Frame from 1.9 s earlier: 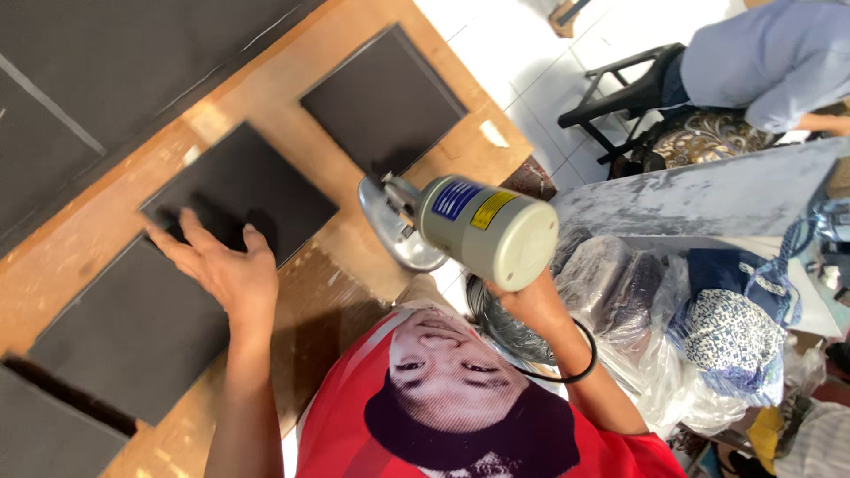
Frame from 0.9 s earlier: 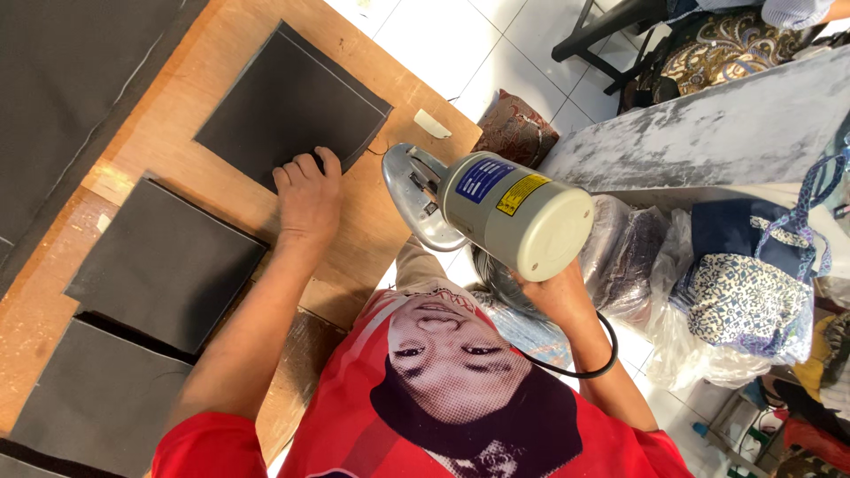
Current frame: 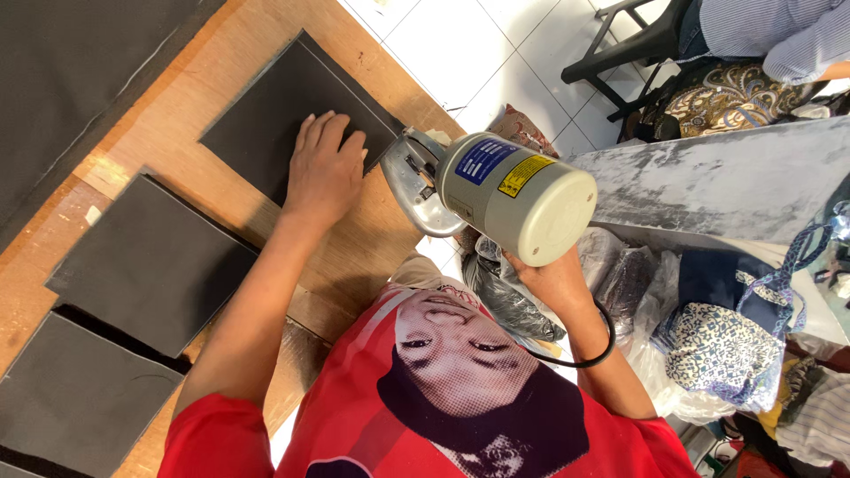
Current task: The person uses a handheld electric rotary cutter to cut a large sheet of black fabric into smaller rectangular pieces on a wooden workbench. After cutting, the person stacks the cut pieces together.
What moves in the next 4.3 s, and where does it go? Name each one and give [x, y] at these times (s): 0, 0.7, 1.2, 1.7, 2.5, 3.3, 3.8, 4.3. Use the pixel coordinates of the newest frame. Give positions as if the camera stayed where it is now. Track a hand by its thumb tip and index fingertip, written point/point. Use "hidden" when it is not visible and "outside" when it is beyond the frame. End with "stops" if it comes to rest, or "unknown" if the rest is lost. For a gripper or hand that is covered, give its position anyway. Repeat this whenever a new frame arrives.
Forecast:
electric rotary cutter: [494, 194] [500, 188] [500, 187] [496, 180] [489, 158] [472, 132] [470, 127] [447, 100]
stack of black fabric squares: [300, 117] [295, 119] [291, 118] [286, 124] [301, 133] [302, 138] stops
left hand: [365, 151]/[361, 133] [371, 160]/[384, 139] [372, 161]/[383, 140] [371, 165]/[382, 142] [354, 114]/[319, 69] [364, 118]/[324, 68] [355, 112]/[313, 70] [353, 107]/[311, 66]
right hand: [506, 249]/[510, 233] [508, 241]/[506, 227] [510, 241]/[508, 228] [500, 234]/[499, 223] [495, 219]/[492, 208] [478, 200]/[475, 190] [472, 192]/[472, 181] [448, 169]/[452, 159]

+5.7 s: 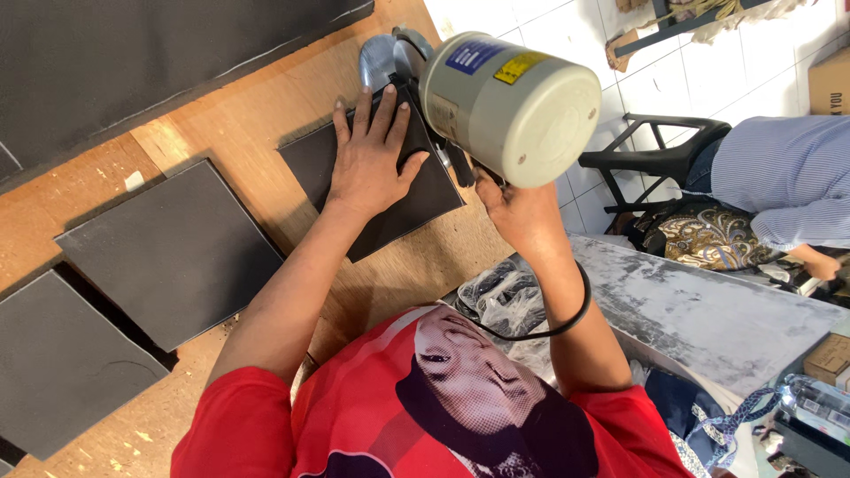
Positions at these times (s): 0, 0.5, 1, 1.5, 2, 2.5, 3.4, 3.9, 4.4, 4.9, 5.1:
electric rotary cutter: [489, 104] [537, 102] [591, 117] [608, 116] [617, 89] [660, 76] [638, 81] [639, 65] [601, 50] [606, 103] [598, 95]
stack of black fabric squares: [372, 170] [385, 174] [389, 179] [368, 203] [374, 209] [386, 202] [380, 201] [390, 216] stops
left hand: [422, 154]/[401, 107] [349, 209]/[290, 179] [358, 214]/[339, 209] [342, 237]/[309, 224] [349, 245]/[317, 228] [435, 174]/[390, 173] [388, 182]/[361, 163] [383, 222]/[374, 214] [487, 162]/[491, 130] [504, 168]/[513, 140] [500, 212]/[513, 199]
right hand: [481, 180]/[483, 154] [488, 168]/[489, 140] [475, 169]/[473, 142] [485, 164]/[484, 148] [491, 151]/[497, 138] [490, 140]/[493, 124] [495, 141]/[494, 132] [500, 115]/[500, 94] [482, 120]/[493, 109] [489, 149]/[497, 137] [481, 143]/[493, 135]

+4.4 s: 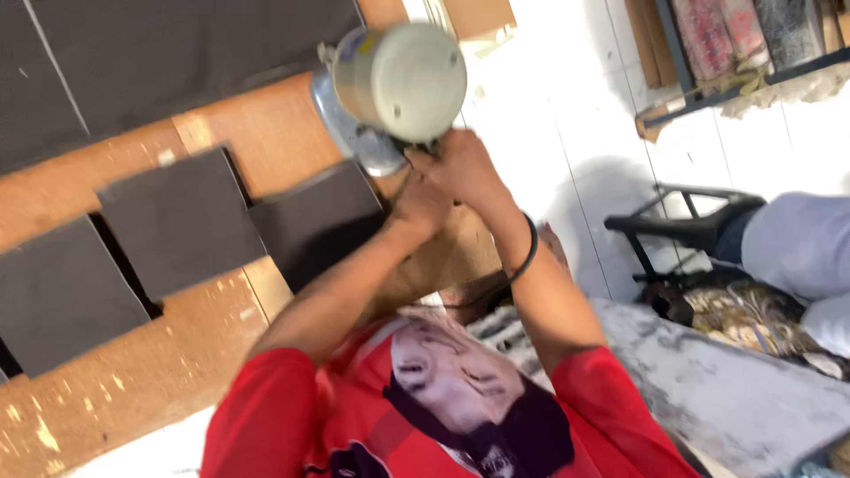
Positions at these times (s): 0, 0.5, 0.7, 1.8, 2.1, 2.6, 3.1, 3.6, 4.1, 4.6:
electric rotary cutter: [388, 88] [406, 128] [397, 119] [338, 78] [324, 74] [420, 39] stops
stack of black fabric squares: [319, 223] [319, 223] [319, 223] [319, 223] [319, 223] [319, 223] [319, 223] [377, 208] [390, 206] [414, 214]
bunch of black fabric offcut strips: [441, 223] [434, 213] [432, 209] [328, 312] [295, 323] [280, 308] [346, 282] [183, 376] [220, 356] [220, 356]
left hand: [448, 206]/[453, 179] [471, 214]/[481, 189] [467, 254]/[482, 243] [327, 323]/[337, 303] [291, 328]/[297, 310] [275, 316]/[284, 298] [333, 301]/[332, 273] [249, 360]/[231, 335] [368, 240]/[360, 237] [399, 237]/[380, 230]
right hand: [414, 163]/[431, 156] [422, 188]/[437, 179] [413, 181]/[430, 177] [372, 135]/[374, 110] [367, 129]/[371, 87] [513, 192]/[502, 174] [376, 309]/[374, 278] [445, 222]/[456, 203] [411, 201]/[422, 189] [435, 210]/[437, 194]

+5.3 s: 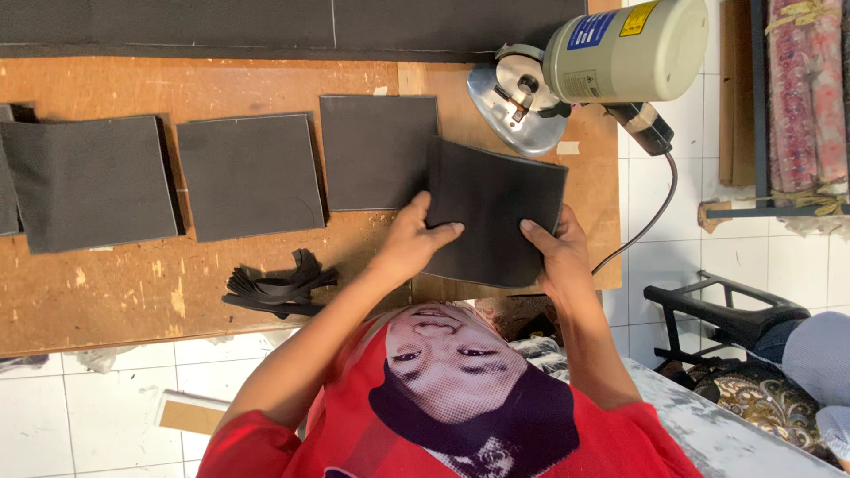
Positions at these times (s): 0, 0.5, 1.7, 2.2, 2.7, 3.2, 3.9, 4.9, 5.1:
stack of black fabric squares: [494, 215] [386, 136] [380, 143] [371, 155] [244, 141] [190, 148] [237, 131] [226, 160] [165, 120]
left hand: [460, 225]/[443, 192] [358, 148]/[328, 140] [373, 143]/[356, 139] [370, 153]/[363, 144] [249, 144]/[225, 130] [188, 145]/[166, 137] [245, 129]/[211, 128] [231, 156]/[217, 141] [155, 121]/[131, 108]
right hand: [526, 223]/[531, 205] [423, 135]/[432, 124] [417, 147]/[415, 138] [420, 157]/[419, 145] [312, 143]/[320, 113] [248, 137]/[260, 128] [280, 126]/[309, 114] [303, 156]/[308, 149] [263, 121]/[269, 120]

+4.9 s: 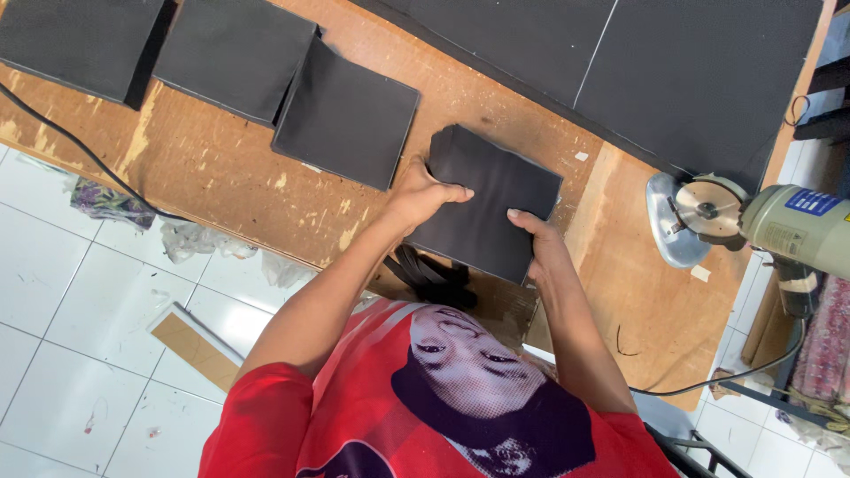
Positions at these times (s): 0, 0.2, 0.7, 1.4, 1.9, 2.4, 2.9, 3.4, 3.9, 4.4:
stack of black fabric squares: [486, 203] [472, 154] [434, 139] [428, 134] [443, 160] [445, 167] [451, 190] [444, 165] [359, 58] [360, 48]
left hand: [468, 190]/[440, 161] [450, 146]/[414, 115] [419, 129]/[385, 117] [367, 149]/[358, 156] [393, 202]/[384, 202] [417, 175]/[397, 169] [425, 191]/[427, 191] [422, 171]/[422, 166] [340, 54]/[332, 63] [356, 64]/[342, 72]
right hand: [512, 212]/[504, 201] [509, 176]/[498, 170] [475, 151]/[472, 156] [466, 152]/[465, 155] [484, 158]/[473, 161] [485, 162]/[475, 167] [496, 193]/[484, 194] [502, 199]/[484, 188] [418, 98]/[414, 103] [434, 91]/[419, 98]

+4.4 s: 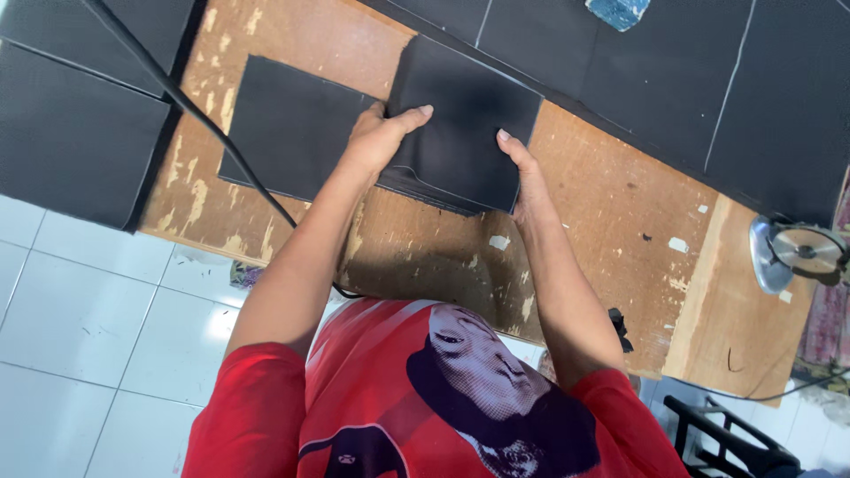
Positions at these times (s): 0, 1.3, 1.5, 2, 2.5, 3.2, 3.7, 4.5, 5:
stack of black fabric squares: [462, 125] [507, 158] [536, 164] stops
stack of black fabric squares: [73, 135] [73, 135] [73, 135] [73, 135] [170, 165] [160, 159] [244, 67] [258, 66] [353, 94]
left hand: [426, 111]/[404, 113] [449, 137]/[418, 129] [434, 224]/[408, 191] [115, 221]/[115, 212] [151, 139]/[128, 136] [152, 148]/[129, 133] [238, 44]/[214, 24] [244, 61]/[229, 63] [326, 87]/[323, 67]
right hand: [503, 133]/[481, 134] [539, 134]/[518, 141] [577, 161]/[582, 147] [366, 308]/[353, 292] [258, 163]/[258, 168] [252, 180]/[265, 156] [318, 87]/[339, 89] [297, 84]/[313, 85] [379, 112]/[412, 96]

